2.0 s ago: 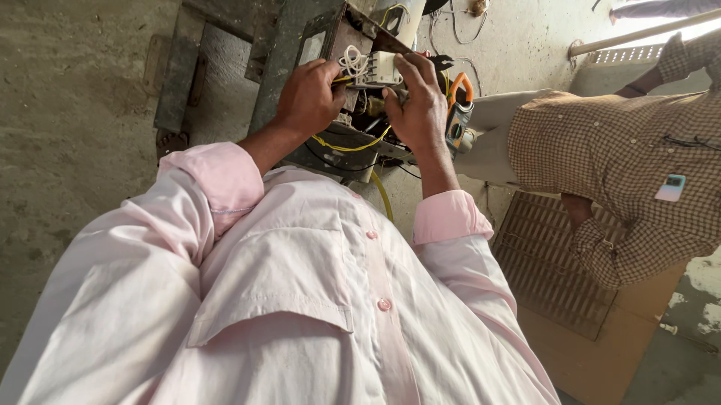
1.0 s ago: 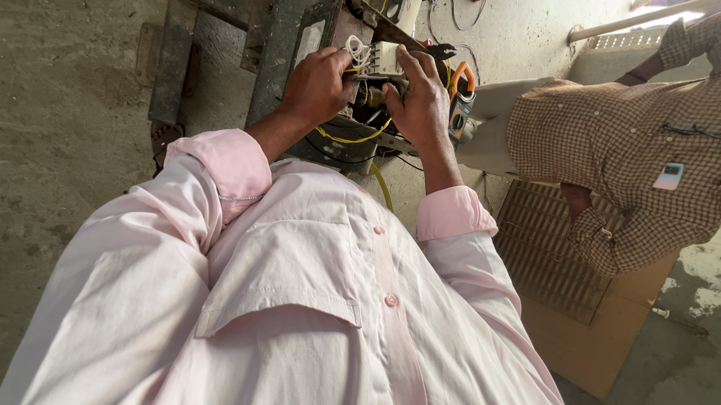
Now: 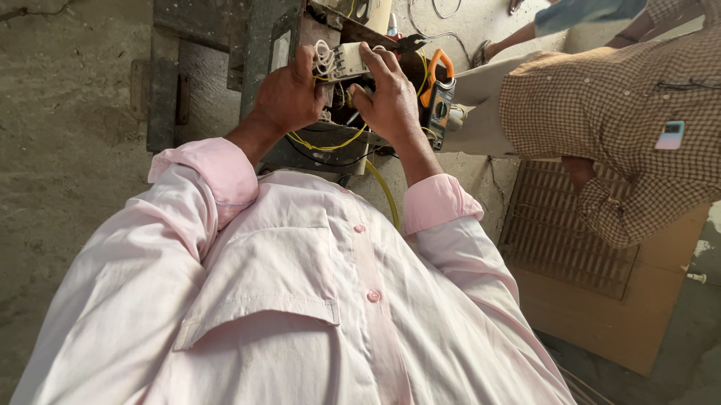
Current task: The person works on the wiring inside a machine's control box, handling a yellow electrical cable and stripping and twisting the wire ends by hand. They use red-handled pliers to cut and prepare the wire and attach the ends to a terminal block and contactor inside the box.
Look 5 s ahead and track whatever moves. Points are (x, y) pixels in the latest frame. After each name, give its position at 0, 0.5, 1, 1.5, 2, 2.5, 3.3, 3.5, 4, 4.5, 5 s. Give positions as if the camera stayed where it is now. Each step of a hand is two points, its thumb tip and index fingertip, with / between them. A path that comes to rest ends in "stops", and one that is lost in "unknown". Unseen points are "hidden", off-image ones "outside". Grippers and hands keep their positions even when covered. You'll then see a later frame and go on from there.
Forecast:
yellow tester screwdriver: hidden hidden (364, 73) (352, 68) (350, 68) (357, 66) (366, 64) (361, 61) stops
left hand: (324, 82)/(314, 47) (341, 82)/(324, 45) (341, 81)/(326, 43) (344, 81)/(330, 39) (344, 80)/(329, 38) (344, 80)/(329, 40) (344, 81)/(329, 42) (343, 79)/(327, 42) (344, 81)/(328, 38) (344, 80)/(329, 45) (343, 81)/(327, 44)
right hand: (354, 88)/(364, 43) (396, 72)/(411, 63) (376, 74)/(378, 68) (351, 67)/(357, 61) (355, 70)/(353, 62) (355, 69)/(378, 62) (351, 73)/(377, 53) (352, 64)/(371, 53) (349, 68)/(365, 50) (351, 59)/(363, 40) (351, 68)/(374, 56)

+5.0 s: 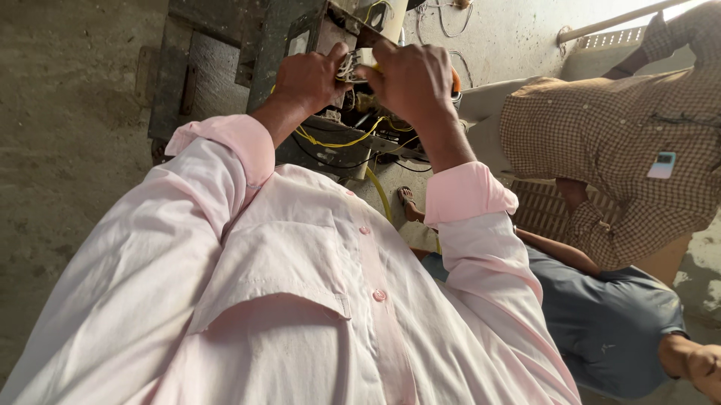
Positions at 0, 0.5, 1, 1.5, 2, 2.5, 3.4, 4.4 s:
yellow tester screwdriver: (372, 70) (370, 72) (367, 70) (404, 66) (395, 93) (382, 117) (373, 158) (377, 157)
thin yellow spliced wire: (324, 144) (323, 144) (319, 144) (315, 133) (298, 140) (315, 138) (349, 161) (354, 161)
left hand: (353, 86)/(341, 48) (354, 85)/(339, 48) (352, 85)/(339, 45) (335, 81)/(335, 43) (289, 58)/(292, 44) (263, 54)/(265, 42) (350, 153)/(347, 147) (361, 160)/(357, 153)
right hand: (363, 73)/(386, 64) (356, 82)/(388, 64) (360, 75)/(382, 64) (403, 66)/(409, 60) (381, 83)/(381, 89) (364, 114)/(369, 113) (354, 156)/(359, 148) (359, 154)/(363, 150)

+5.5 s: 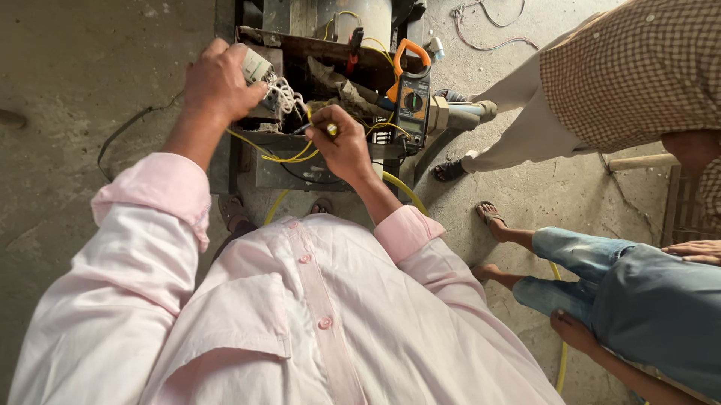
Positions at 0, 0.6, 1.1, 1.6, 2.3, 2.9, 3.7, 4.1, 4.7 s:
white contactor with coiled white wires: (256, 70) (249, 71) (242, 68) (243, 70) (241, 80) (245, 77) (241, 71) stops
yellow tester screwdriver: (331, 129) (299, 122) (269, 67) (251, 75) (248, 82) (252, 80) (284, 85) (310, 121) (276, 169)
thin yellow spliced wire: (282, 159) (287, 158) (255, 151) (252, 150) (256, 150) (259, 149) (248, 158) (244, 156) (261, 156)
left hand: (267, 87)/(245, 61) (280, 142)/(278, 136) (212, 66)/(217, 69) (222, 54)/(227, 51) (226, 60)/(232, 54) (228, 57)/(235, 50) (219, 109)/(227, 116) (193, 97)/(198, 103) (218, 74)/(221, 81)
right hand: (308, 130)/(314, 124) (280, 127)/(286, 119) (264, 75)/(268, 63) (247, 79)/(251, 63) (250, 94)/(247, 66) (252, 76)/(251, 67) (266, 84)/(271, 82) (291, 122)/(294, 120) (256, 161)/(259, 164)

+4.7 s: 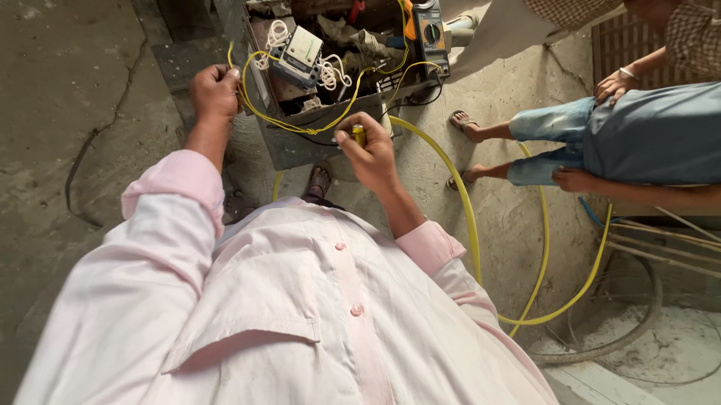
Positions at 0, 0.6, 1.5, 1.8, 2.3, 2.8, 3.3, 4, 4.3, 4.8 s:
yellow tester screwdriver: (358, 134) (355, 116) (339, 106) (341, 104) (333, 106) (326, 92) (330, 93) (385, 48) (343, 51) (335, 48)
thin yellow spliced wire: (306, 130) (326, 128) (313, 139) (316, 138) (312, 139) (308, 135) (313, 133) (317, 125) stops
left hand: (239, 62)/(243, 68) (324, 114)/(319, 112) (317, 23)/(307, 28) (316, 23)/(308, 30) (313, 24)/(304, 32) (315, 20)/(302, 27) (315, 85)/(281, 27) (313, 81)/(282, 29) (314, 76)/(284, 25) (317, 72)/(287, 25)
right hand: (337, 133)/(340, 135) (333, 108)/(334, 104) (328, 100)/(325, 99) (331, 100)/(330, 98) (325, 101)/(326, 99) (320, 91)/(321, 85) (322, 90)/(327, 79) (373, 50)/(384, 47) (350, 53)/(350, 36) (338, 50)/(335, 37)

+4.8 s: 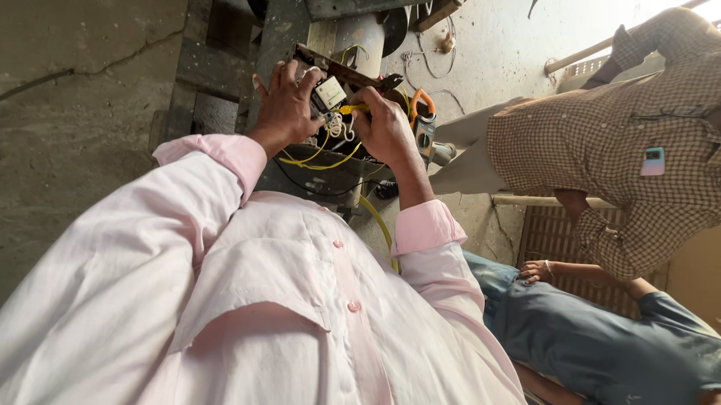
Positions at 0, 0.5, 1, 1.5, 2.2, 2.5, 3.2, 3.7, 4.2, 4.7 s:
right hand: (353, 112)/(356, 101) (351, 112)/(362, 107) (331, 116)/(357, 115) (339, 109)/(354, 103) (333, 110)/(353, 105) (334, 105)/(355, 100) (342, 115)/(357, 102) (338, 110)/(355, 102) (337, 111)/(356, 101) (349, 119)/(352, 121)

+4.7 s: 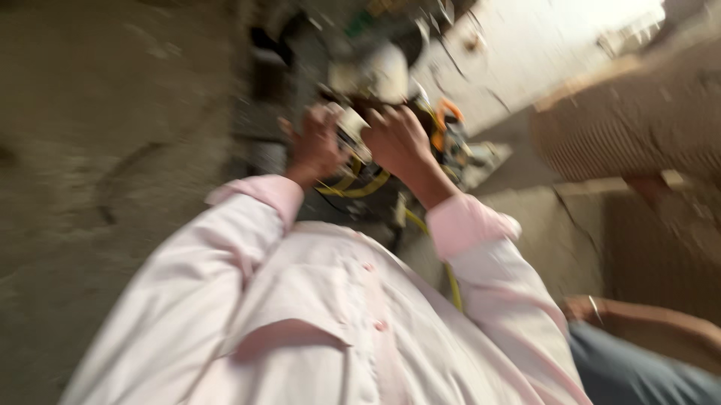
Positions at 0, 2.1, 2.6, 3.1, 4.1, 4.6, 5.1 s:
white contactor with coiled white wires: (349, 126) hidden hidden hidden (334, 124) (337, 119) (341, 117)
yellow tester screwdriver: hidden hidden (382, 216) (411, 252) (412, 218) (415, 220) (377, 167)

